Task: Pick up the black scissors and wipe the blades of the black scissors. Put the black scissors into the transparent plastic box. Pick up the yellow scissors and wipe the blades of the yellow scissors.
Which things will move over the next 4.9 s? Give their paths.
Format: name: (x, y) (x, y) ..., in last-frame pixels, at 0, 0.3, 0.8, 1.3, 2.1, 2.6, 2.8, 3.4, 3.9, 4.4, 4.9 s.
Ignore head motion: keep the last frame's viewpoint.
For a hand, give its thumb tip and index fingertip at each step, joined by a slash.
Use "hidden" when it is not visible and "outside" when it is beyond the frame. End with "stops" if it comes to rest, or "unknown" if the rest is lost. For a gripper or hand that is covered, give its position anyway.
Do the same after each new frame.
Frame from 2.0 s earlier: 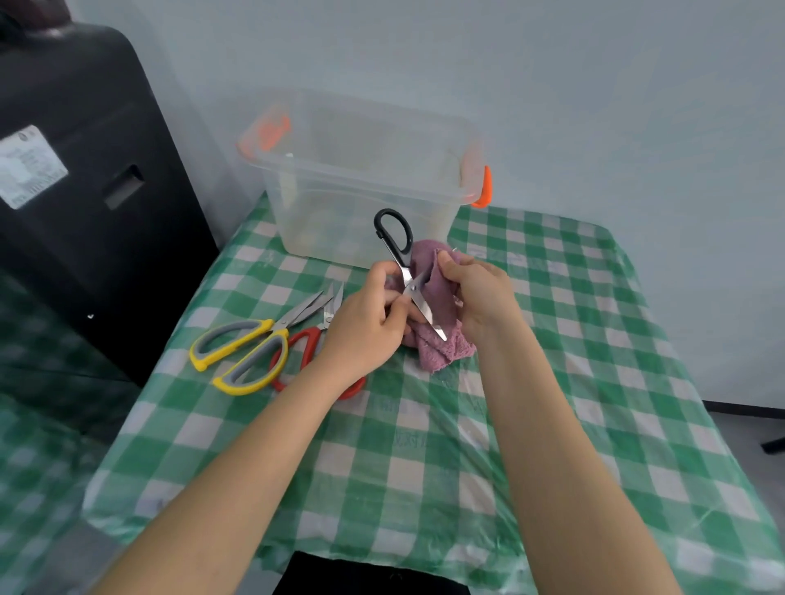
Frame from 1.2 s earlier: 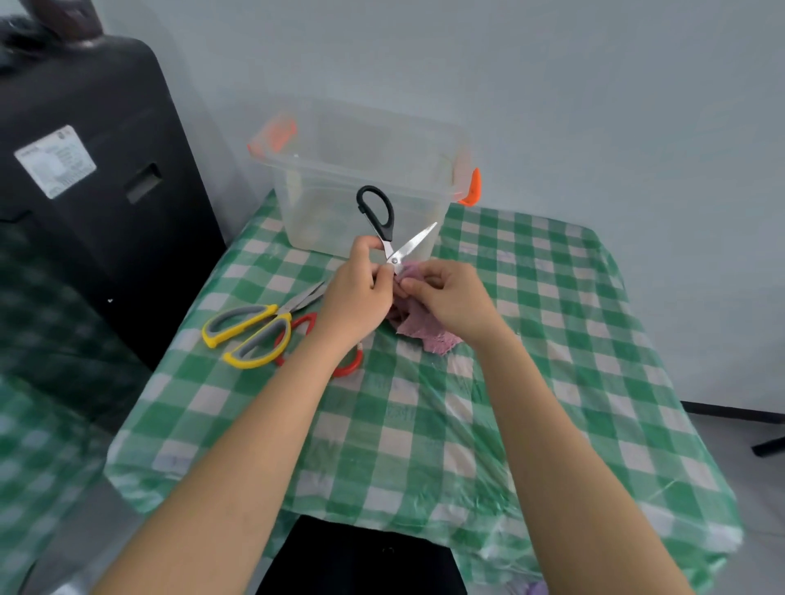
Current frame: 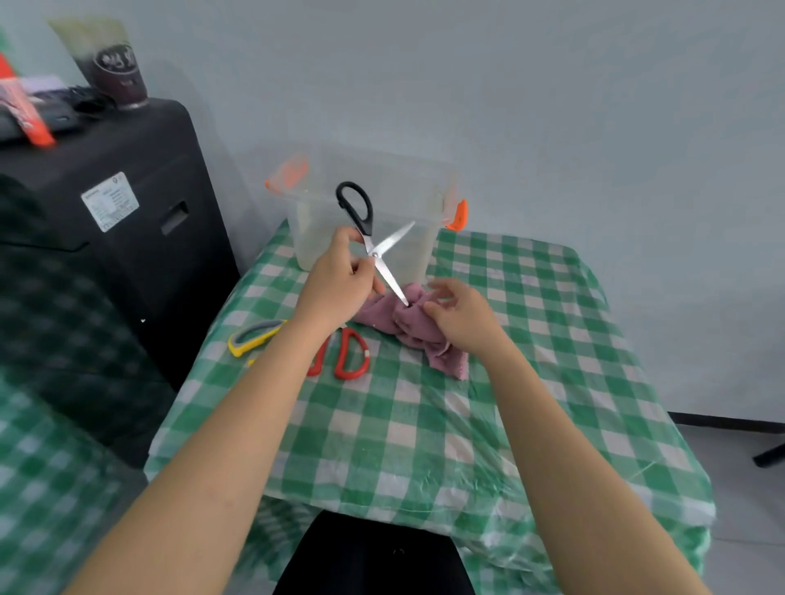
black-handled scissors: (370, 244) (396, 252) (415, 223) (410, 164) (362, 185) (337, 239) stops
pink cloth: (417, 325) (422, 325) (422, 325) (422, 325) (422, 325) (422, 325) (422, 325) (422, 325) (424, 314) stops
left hand: (369, 255)/(368, 240) (394, 262)/(396, 246) (412, 246)/(414, 217) (376, 162)/(405, 105) (344, 181)/(343, 168) (374, 177)/(369, 175) (388, 193)/(380, 200) (374, 195)/(381, 166) (392, 271)/(381, 246) (386, 310)/(380, 288) (369, 296)/(358, 284)
right hand: (427, 303)/(425, 288) (430, 229)/(426, 217) (434, 192)/(424, 193) (425, 131)/(407, 131) (423, 188)/(418, 186) (413, 188)/(409, 191) (401, 219)/(403, 209) (411, 215)/(415, 191) (449, 268)/(438, 265) (404, 300)/(400, 295) (419, 289)/(415, 285)

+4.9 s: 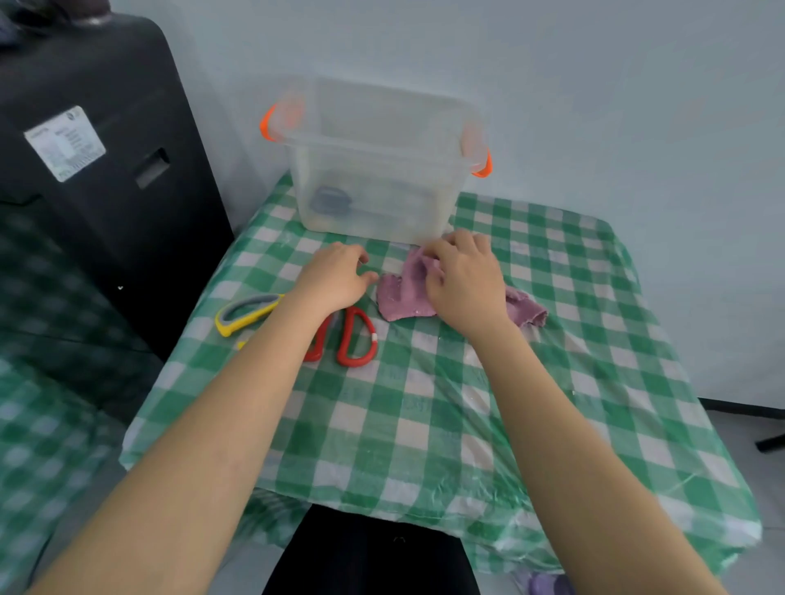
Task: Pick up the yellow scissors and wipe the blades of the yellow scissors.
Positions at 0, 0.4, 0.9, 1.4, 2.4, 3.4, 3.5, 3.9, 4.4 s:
yellow-handled scissors: (251, 315) (251, 315) (251, 315) (282, 318) (267, 305) (420, 247) (422, 242) (428, 229) (427, 212)
pink cloth: (435, 292) (454, 286) (458, 269) (462, 291) (458, 289) (463, 291) (464, 291) (465, 273) (460, 278)
left hand: (377, 271)/(365, 256) (358, 271)/(341, 259) (366, 280)/(333, 265) (311, 293)/(301, 285) (318, 299)/(285, 271) (430, 255)/(411, 258) (432, 257)/(411, 258) (435, 261)/(420, 267) (418, 244)/(415, 252)
right hand: (436, 266)/(431, 260) (418, 288)/(400, 264) (452, 233)/(456, 241) (416, 276)/(426, 276) (434, 285)/(438, 285) (452, 236)/(462, 259) (460, 231)/(459, 254) (460, 243)/(477, 243) (428, 268)/(443, 256)

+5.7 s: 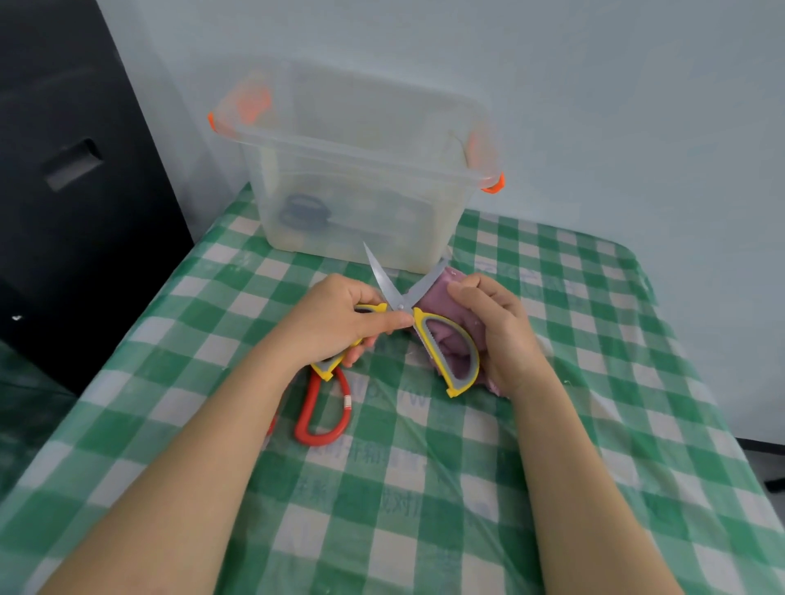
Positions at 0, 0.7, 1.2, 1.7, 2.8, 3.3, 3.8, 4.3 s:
left hand: (417, 315)/(393, 332) (417, 304)/(385, 328) (425, 306)/(397, 331) (428, 310)/(404, 329) (424, 306)/(407, 327) (427, 309)/(406, 325) (424, 300)/(395, 328) (423, 303)/(401, 322)
right hand: (444, 290)/(454, 308) (424, 297)/(427, 309) (427, 292)/(432, 301) (415, 279)/(447, 285) (420, 283)/(441, 284) (425, 292)/(445, 287) (462, 277)/(461, 273) (416, 287)/(436, 299)

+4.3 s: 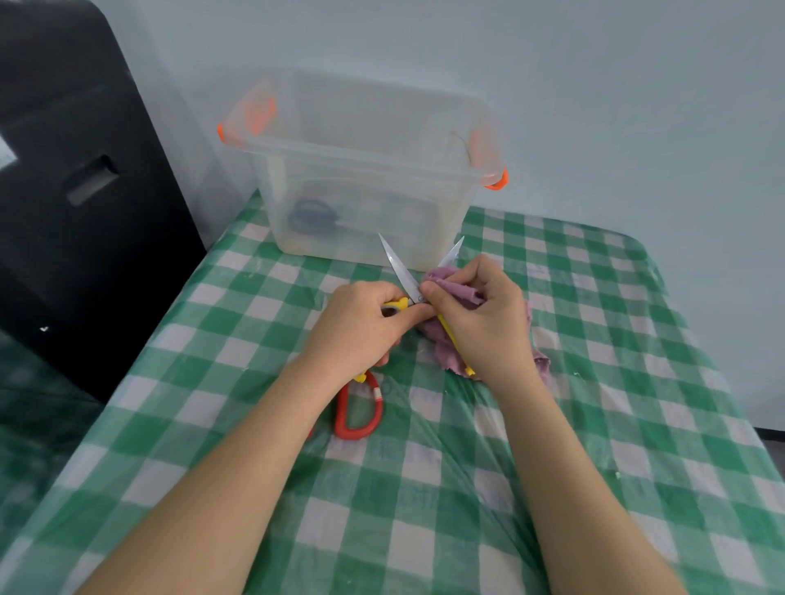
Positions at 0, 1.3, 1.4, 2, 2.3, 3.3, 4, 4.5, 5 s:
left hand: (433, 302)/(412, 321) (431, 297)/(397, 322) (433, 296)/(395, 321) (435, 299)/(398, 321) (435, 299)/(403, 319) (437, 297)/(414, 314) (439, 306)/(408, 326) (441, 312)/(412, 330) (443, 308)/(420, 328)
right hand: (425, 286)/(446, 297) (427, 290)/(425, 287) (427, 283)/(428, 283) (443, 281)/(448, 292) (428, 285)/(429, 293) (430, 270)/(430, 281) (432, 279)/(431, 298) (439, 290)/(433, 305) (481, 270)/(453, 282)

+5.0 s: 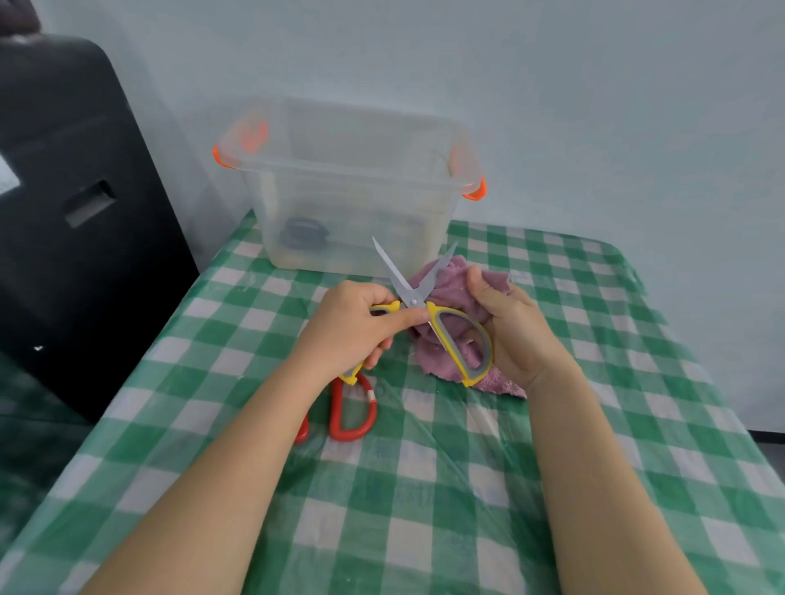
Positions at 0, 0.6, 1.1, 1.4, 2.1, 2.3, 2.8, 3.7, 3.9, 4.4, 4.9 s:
yellow-handled scissors: (413, 312) (420, 314) (412, 311) (401, 303) (383, 293) (394, 299) (404, 306) (415, 314) stops
pink cloth: (459, 323) (454, 323) (456, 321) (461, 322) (459, 330) (456, 328) (457, 320) (444, 323) (440, 324) (441, 323) (445, 320)
left hand: (431, 307)/(409, 328) (438, 310)/(408, 326) (430, 307)/(397, 329) (419, 297)/(391, 323) (400, 281)/(365, 318) (408, 290)/(386, 318) (423, 300)/(398, 321) (435, 311)/(418, 326) stops
right hand: (464, 270)/(438, 283) (445, 277)/(439, 302) (469, 262)/(462, 280) (477, 281)/(487, 265) (473, 291)/(497, 265) (462, 290)/(498, 256) (467, 274)/(495, 237) (420, 276)/(448, 275) (431, 267)/(437, 284) (436, 285)/(424, 289) (436, 278)/(436, 289)

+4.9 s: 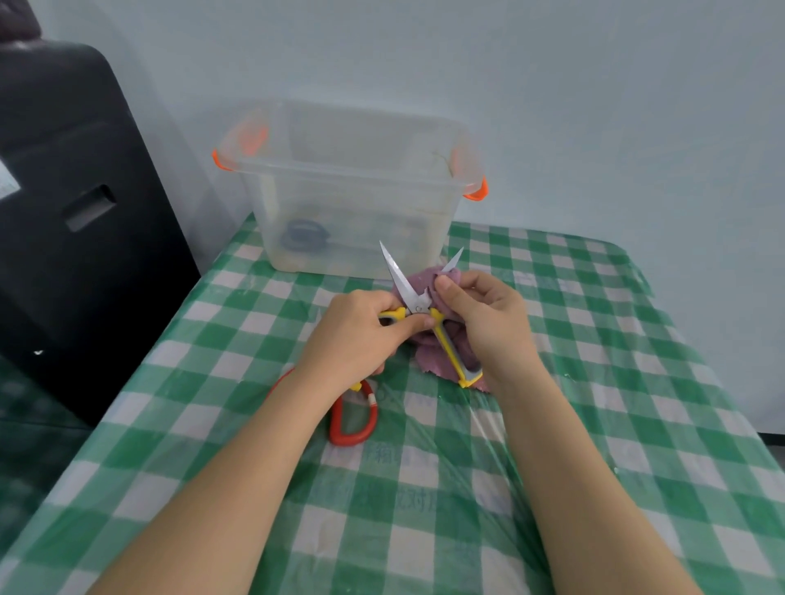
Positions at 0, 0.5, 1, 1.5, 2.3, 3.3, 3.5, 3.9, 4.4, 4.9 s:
yellow-handled scissors: (418, 314) (417, 313) (416, 312) (413, 313) (408, 307) (408, 314) (407, 314) (403, 308) (407, 308) (411, 312)
left hand: (437, 313)/(415, 331) (436, 312)/(414, 330) (436, 308)/(417, 326) (431, 308)/(410, 329) (428, 301)/(399, 329) (427, 312)/(411, 324) (427, 314)/(411, 328) (422, 305)/(385, 331) (427, 307)/(398, 326) (430, 310)/(405, 329)
right hand: (437, 280)/(437, 291) (430, 280)/(428, 284) (455, 273)/(446, 267) (416, 285)/(441, 284) (456, 274)/(458, 280) (416, 292)/(430, 292) (423, 302)/(435, 299) (463, 285)/(470, 290) (419, 294)/(440, 288) (438, 289)/(457, 292)

